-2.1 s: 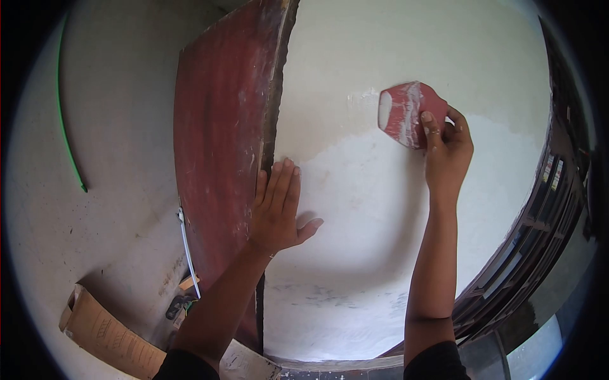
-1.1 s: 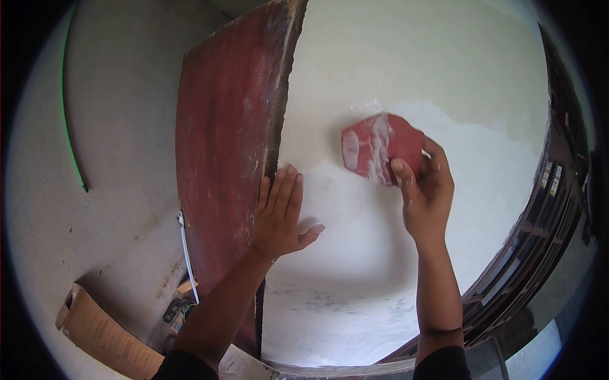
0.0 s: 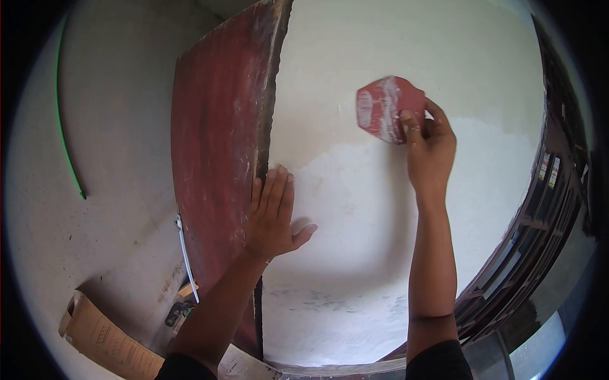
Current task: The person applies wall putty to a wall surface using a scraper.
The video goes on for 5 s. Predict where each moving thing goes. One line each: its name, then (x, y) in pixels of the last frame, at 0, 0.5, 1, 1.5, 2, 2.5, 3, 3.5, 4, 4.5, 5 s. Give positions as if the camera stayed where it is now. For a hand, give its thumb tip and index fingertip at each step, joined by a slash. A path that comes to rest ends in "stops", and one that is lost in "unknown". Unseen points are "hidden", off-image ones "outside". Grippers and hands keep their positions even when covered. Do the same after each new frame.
red plastic putty scraper: (390, 109) (410, 112) (413, 106) (378, 110) (379, 106) (415, 113) (288, 330) (272, 373) outside outside outside
right hand: (406, 113)/(417, 102) (426, 115)/(433, 107) (431, 115)/(440, 107) (400, 114)/(410, 103) (398, 107)/(408, 96) (432, 115)/(439, 109) (299, 337)/(295, 324) (282, 371)/(276, 365) outside outside outside

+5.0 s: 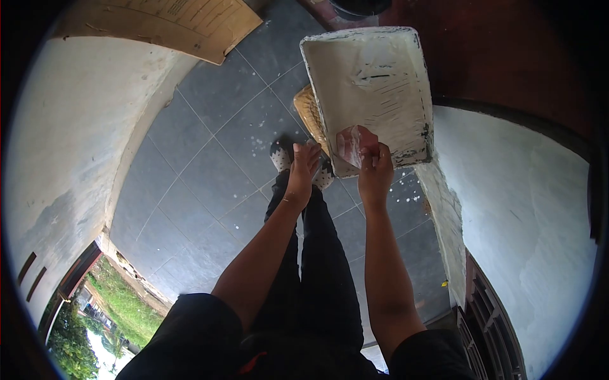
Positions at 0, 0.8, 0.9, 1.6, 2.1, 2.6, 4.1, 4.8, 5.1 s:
red plastic putty scraper: (357, 145) (353, 146) (356, 144) (382, 150) (359, 155) (356, 158) (364, 160) (350, 158) (353, 153)
right hand: (364, 149)/(369, 145) (360, 149)/(364, 144) (364, 147)/(368, 142) (391, 152)/(395, 147) (366, 158)/(369, 153) (362, 160)/(365, 157) (372, 164)/(375, 158) (357, 161)/(362, 153) (359, 153)/(361, 147)

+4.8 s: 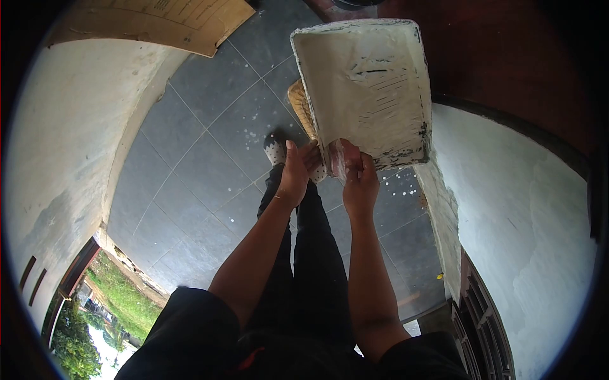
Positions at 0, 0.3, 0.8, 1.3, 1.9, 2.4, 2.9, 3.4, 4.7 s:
red plastic putty scraper: (344, 159) (347, 153) (355, 153) (416, 215) hidden hidden hidden hidden hidden
left hand: (285, 139)/(315, 142) (285, 139)/(315, 141) (285, 141)/(313, 145) (263, 178)/(287, 169) unknown
right hand: (351, 162)/(355, 153) (353, 153)/(355, 146) (366, 157)/(365, 145) (458, 214)/(431, 180) unknown

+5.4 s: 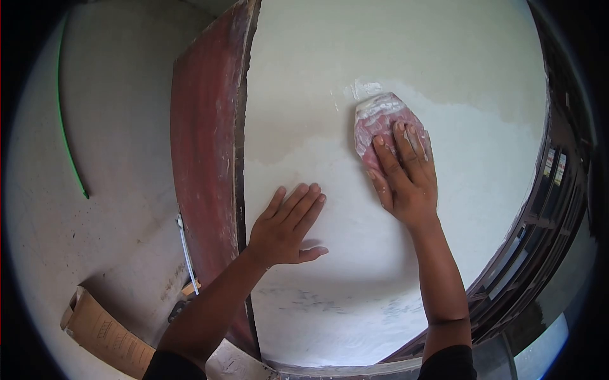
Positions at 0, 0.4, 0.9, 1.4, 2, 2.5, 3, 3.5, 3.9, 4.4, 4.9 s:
red plastic putty scraper: (387, 129) (389, 156) (378, 149) (384, 147) (375, 148) (384, 156) (415, 96) (412, 96) (419, 93) (391, 107) (418, 158)
right hand: (371, 169)/(375, 139) (373, 187)/(377, 160) (368, 187)/(370, 159) (374, 183)/(377, 155) (364, 180)/(366, 154) (374, 188)/(379, 161) (433, 95)/(438, 97) (427, 96)/(436, 96) (437, 92)/(442, 94) (401, 136)/(394, 112) (440, 182)/(436, 159)

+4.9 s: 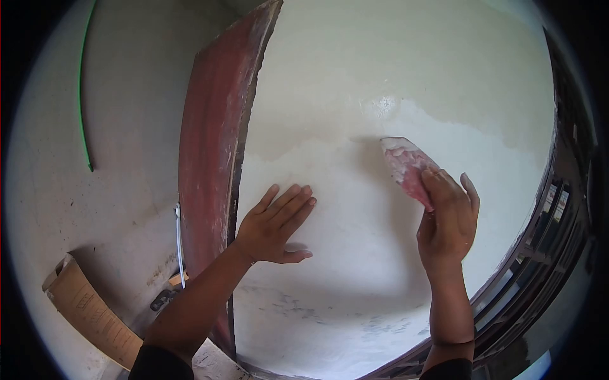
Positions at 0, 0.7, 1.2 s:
red plastic putty scraper: (411, 171) (420, 116) (404, 112)
right hand: (431, 197)/(428, 172) (441, 117)/(446, 112) (422, 117)/(434, 110)

